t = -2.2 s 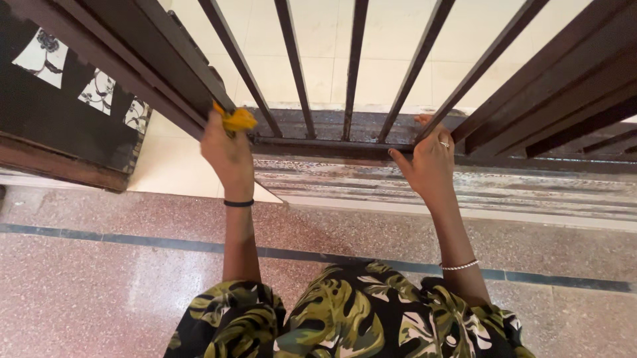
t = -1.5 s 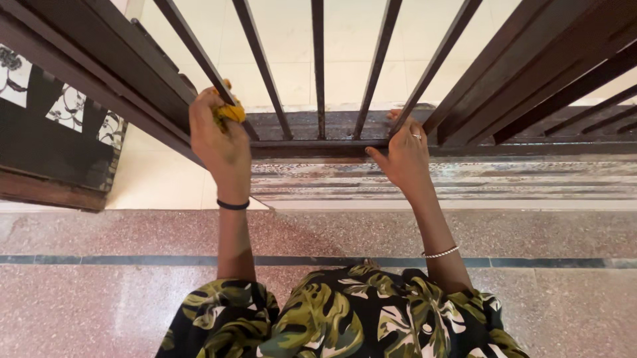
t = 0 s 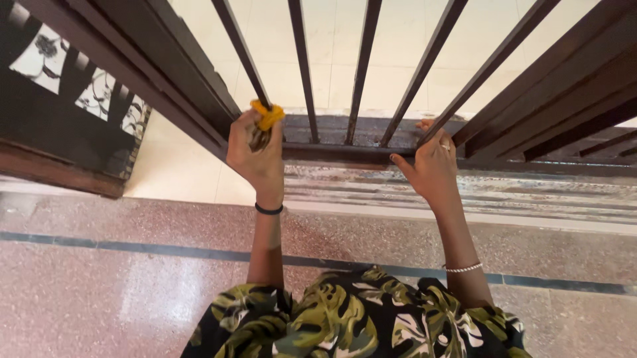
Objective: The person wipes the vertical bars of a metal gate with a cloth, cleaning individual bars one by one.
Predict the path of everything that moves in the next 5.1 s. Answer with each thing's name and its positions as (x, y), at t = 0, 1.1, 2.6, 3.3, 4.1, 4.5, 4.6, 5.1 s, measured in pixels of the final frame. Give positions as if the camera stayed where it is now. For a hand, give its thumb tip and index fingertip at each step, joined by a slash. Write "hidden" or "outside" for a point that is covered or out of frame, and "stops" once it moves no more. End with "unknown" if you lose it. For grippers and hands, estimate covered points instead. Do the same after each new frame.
yellow cloth: (266, 116) (313, 134) (393, 137) (429, 144) (347, 151) (380, 157) (340, 163) (369, 165)
left hand: (279, 118)/(260, 113) (315, 136)/(311, 133) (398, 143)/(395, 137) (431, 149)/(428, 137) (342, 159)/(350, 147) (373, 173)/(381, 157) (341, 172)/(347, 164) (363, 180)/(372, 169)
right hand: (393, 160)/(425, 128) (392, 160)/(419, 126) (401, 166)/(429, 125) (403, 169)/(428, 129) (399, 182)/(431, 138) (399, 168)/(432, 137) stops

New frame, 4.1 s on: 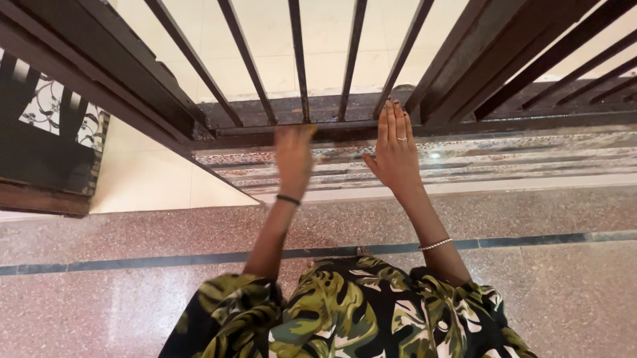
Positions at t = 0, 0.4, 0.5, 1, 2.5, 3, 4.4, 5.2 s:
yellow cloth: (310, 130) (341, 132) (303, 142) (332, 142) (218, 107) (178, 114) (277, 106) (316, 112)
left hand: (305, 139)/(312, 126) (337, 149)/(342, 132) (306, 151)/(310, 142) (328, 157)/(336, 145) (231, 110)/(213, 117) (187, 114)/(168, 113) (288, 111)/(278, 98) (315, 122)/(318, 114)
right hand: (363, 155)/(387, 107) (362, 141)/(388, 107) (363, 143)/(386, 105) (360, 140)/(384, 105) (366, 137)/(380, 114) (388, 166)/(387, 137) (410, 28)/(418, 66) (406, 20)/(406, 59)

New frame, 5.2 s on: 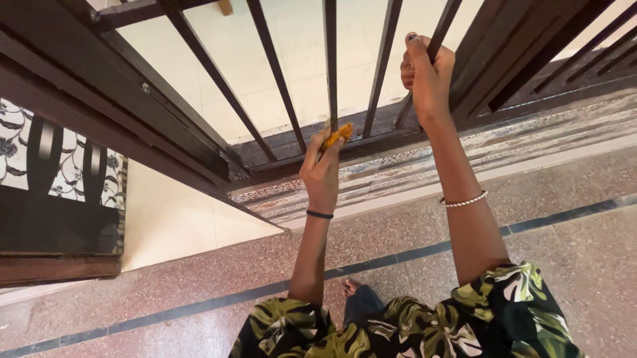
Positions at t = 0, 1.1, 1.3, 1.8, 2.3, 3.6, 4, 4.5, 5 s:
yellow cloth: (338, 135) (361, 136) (366, 146) (371, 153) (380, 174) (360, 216) (358, 195) (364, 179) (372, 134)
left hand: (339, 144)/(341, 136) (368, 142)/(361, 134) (348, 142)/(347, 127) (308, 154)/(318, 142) (311, 184)/(322, 167) (340, 195)/(354, 201) (332, 193)/(359, 185) (351, 197)/(360, 188) (333, 210)/(335, 196)
right hand: (413, 37)/(419, 70) (409, 62)/(418, 59) (388, 135)/(390, 111) (418, 133)/(407, 133) (421, 138)/(415, 131) (386, 184)/(389, 165) (382, 180)/(372, 170) (376, 165)/(361, 161) (384, 127)/(376, 114)

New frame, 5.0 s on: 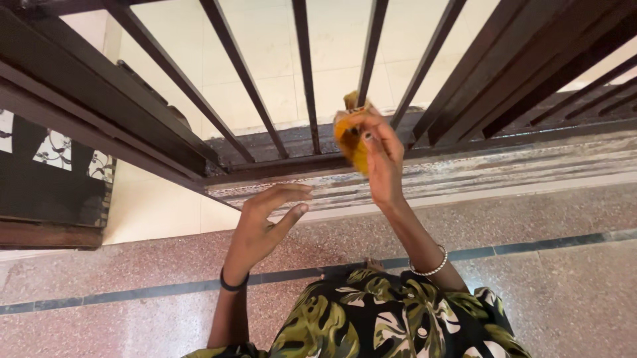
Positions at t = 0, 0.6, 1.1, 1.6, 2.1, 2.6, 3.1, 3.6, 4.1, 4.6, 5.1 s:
yellow cloth: (352, 134) (349, 159) (340, 157) (329, 135) (326, 167) (298, 134) (296, 135) (305, 147) (309, 142) (281, 160) (314, 167)
left hand: (304, 207)/(308, 192) (336, 117)/(332, 131) (330, 115)/(330, 123) (349, 175)/(323, 145) (321, 177)/(315, 165) (296, 142)/(294, 130) (303, 127)/(297, 116) (313, 140)/(300, 129) (311, 139)/(302, 139) (279, 164)/(273, 157) (303, 171)/(309, 160)
right hand: (364, 129)/(358, 115) (354, 126)/(352, 135) (343, 128)/(347, 140) (344, 151)/(347, 148) (344, 152)/(335, 152) (356, 145)/(343, 144) (382, 128)/(383, 117) (406, 61)/(406, 81) (402, 63)/(407, 87) (404, 58)/(399, 76) (399, 73)/(390, 88)

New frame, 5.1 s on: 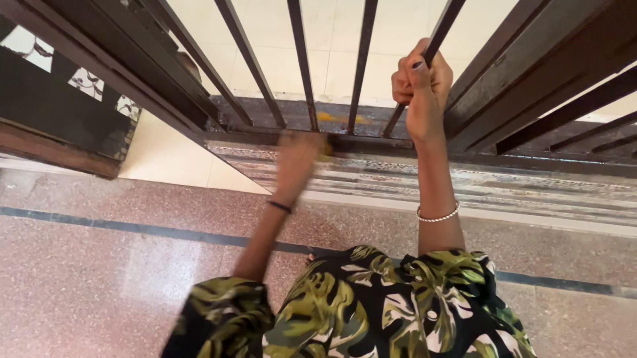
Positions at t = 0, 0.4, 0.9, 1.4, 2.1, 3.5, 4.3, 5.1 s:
yellow cloth: (322, 149) (367, 157) (296, 152) (282, 151) (256, 148) (222, 110) (236, 102) (278, 92)
left hand: (310, 150)/(319, 140) (358, 156)/(361, 149) (299, 152)/(298, 147) (251, 146)/(255, 137) (255, 155)/(250, 136) (212, 108)/(209, 104) (235, 98)/(211, 77) (280, 98)/(267, 92)
right hand: (425, 63)/(414, 79) (419, 69)/(410, 83) (421, 69)/(414, 85) (425, 64)/(419, 80) (421, 66)/(420, 87) (443, 59)/(435, 79) (436, 60)/(431, 85) (427, 56)/(416, 69)

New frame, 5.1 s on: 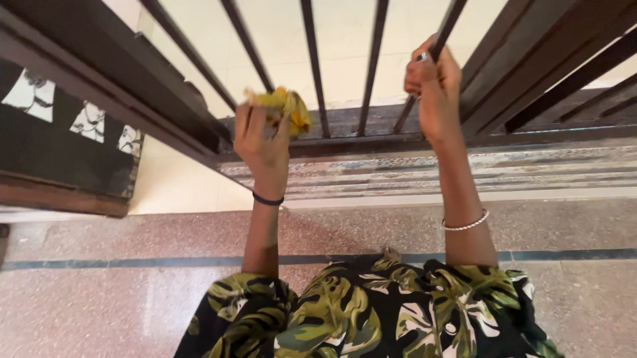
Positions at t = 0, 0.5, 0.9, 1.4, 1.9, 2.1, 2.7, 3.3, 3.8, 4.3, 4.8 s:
yellow cloth: (284, 109) (298, 115) (333, 120) (369, 108) (404, 112) (390, 121) (260, 148) (307, 145) (351, 135) (349, 134) (353, 140)
left hand: (286, 115)/(274, 111) (295, 124)/(284, 110) (327, 133)/(320, 123) (365, 122)/(359, 113) (402, 120)/(398, 99) (400, 137)/(397, 125) (280, 161)/(278, 147) (321, 158)/(319, 141) (346, 154)/(344, 133) (353, 152)/(334, 122) (366, 151)/(334, 132)
right hand: (426, 53)/(415, 68) (420, 51)/(414, 66) (422, 54)/(416, 68) (420, 56)/(415, 68) (419, 56)/(414, 67) (418, 59)/(414, 67) (414, 58)/(412, 68) (413, 59)/(411, 68) (418, 58)/(415, 69) stops

